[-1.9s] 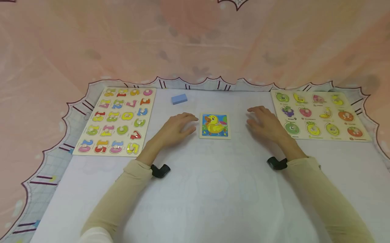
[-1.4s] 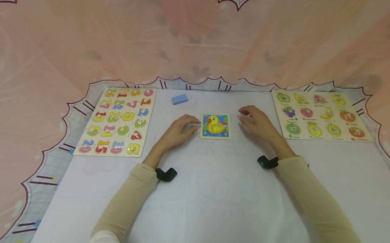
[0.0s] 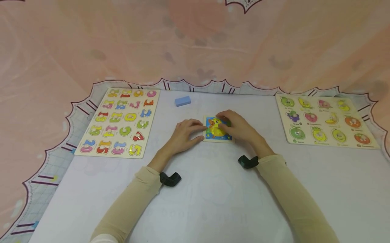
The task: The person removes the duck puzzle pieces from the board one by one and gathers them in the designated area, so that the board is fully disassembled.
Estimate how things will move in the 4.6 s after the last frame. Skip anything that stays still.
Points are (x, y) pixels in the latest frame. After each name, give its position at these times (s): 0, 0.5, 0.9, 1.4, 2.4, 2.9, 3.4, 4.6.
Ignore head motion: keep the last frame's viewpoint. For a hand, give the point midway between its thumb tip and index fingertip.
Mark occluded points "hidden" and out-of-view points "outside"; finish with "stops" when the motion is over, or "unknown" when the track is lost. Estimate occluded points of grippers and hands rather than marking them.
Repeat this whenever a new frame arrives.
blue jigsaw piece with orange duck beak: (210, 121) (210, 121) (210, 121) (212, 120) (220, 119) (233, 119) (235, 119) (238, 122)
right hand: (214, 121) (207, 121) (206, 122) (207, 120) (217, 116) (227, 115) (232, 115) (236, 119)

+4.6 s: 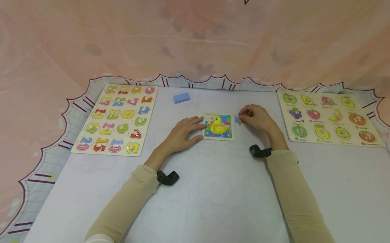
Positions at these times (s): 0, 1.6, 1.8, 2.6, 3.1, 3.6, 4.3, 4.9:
yellow duck head jigsaw piece: (218, 119) (217, 120) (217, 120) (217, 119) (221, 117) (229, 117) (238, 117) (244, 118)
right hand: (236, 116) (211, 120) (211, 120) (212, 118) (217, 114) (225, 113) (235, 113) (240, 114)

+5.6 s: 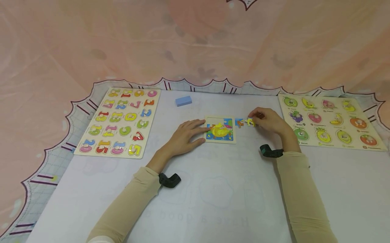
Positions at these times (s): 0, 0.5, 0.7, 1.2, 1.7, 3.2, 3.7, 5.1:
right hand: (247, 119) (246, 119) (246, 119) (246, 118) (238, 118) (221, 125) (221, 125) (226, 119)

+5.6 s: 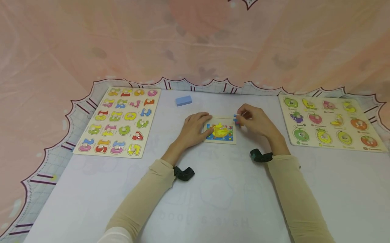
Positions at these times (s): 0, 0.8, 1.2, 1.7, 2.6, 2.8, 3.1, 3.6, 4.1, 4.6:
blue and green corner jigsaw piece: (236, 119) (247, 115) (253, 116) (257, 118) (264, 122) stops
right hand: (233, 117) (243, 114) (248, 114) (253, 115) (258, 118) (259, 119) (259, 120) (258, 120) (246, 115) (213, 126)

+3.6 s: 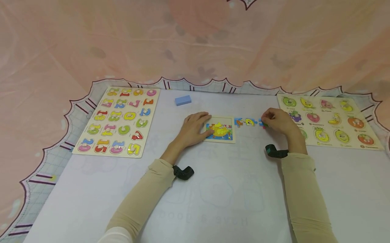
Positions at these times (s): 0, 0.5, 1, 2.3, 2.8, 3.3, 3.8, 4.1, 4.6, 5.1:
blue and yellow duck chest jigsaw piece: (210, 127) (210, 127) (210, 128) (212, 127) (214, 127) (226, 124) (232, 124) (235, 126) (238, 128) (240, 129)
right hand: (257, 119) (245, 114) (213, 126) (211, 127) (214, 125) (225, 121) (231, 121) (233, 123) (236, 124) (237, 125)

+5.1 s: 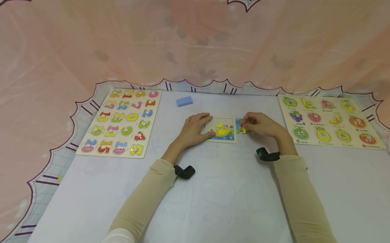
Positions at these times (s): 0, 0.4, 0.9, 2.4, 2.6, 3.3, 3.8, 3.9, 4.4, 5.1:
yellow duck body jigsaw piece: (221, 129) (221, 129) (221, 129) (221, 129) (221, 129) (222, 127) (221, 126) (221, 126) (228, 125) (235, 127)
right hand: (239, 125) (239, 127) (239, 126) (226, 125) (222, 125) (220, 125) (219, 123) (219, 123) (225, 119) (231, 121)

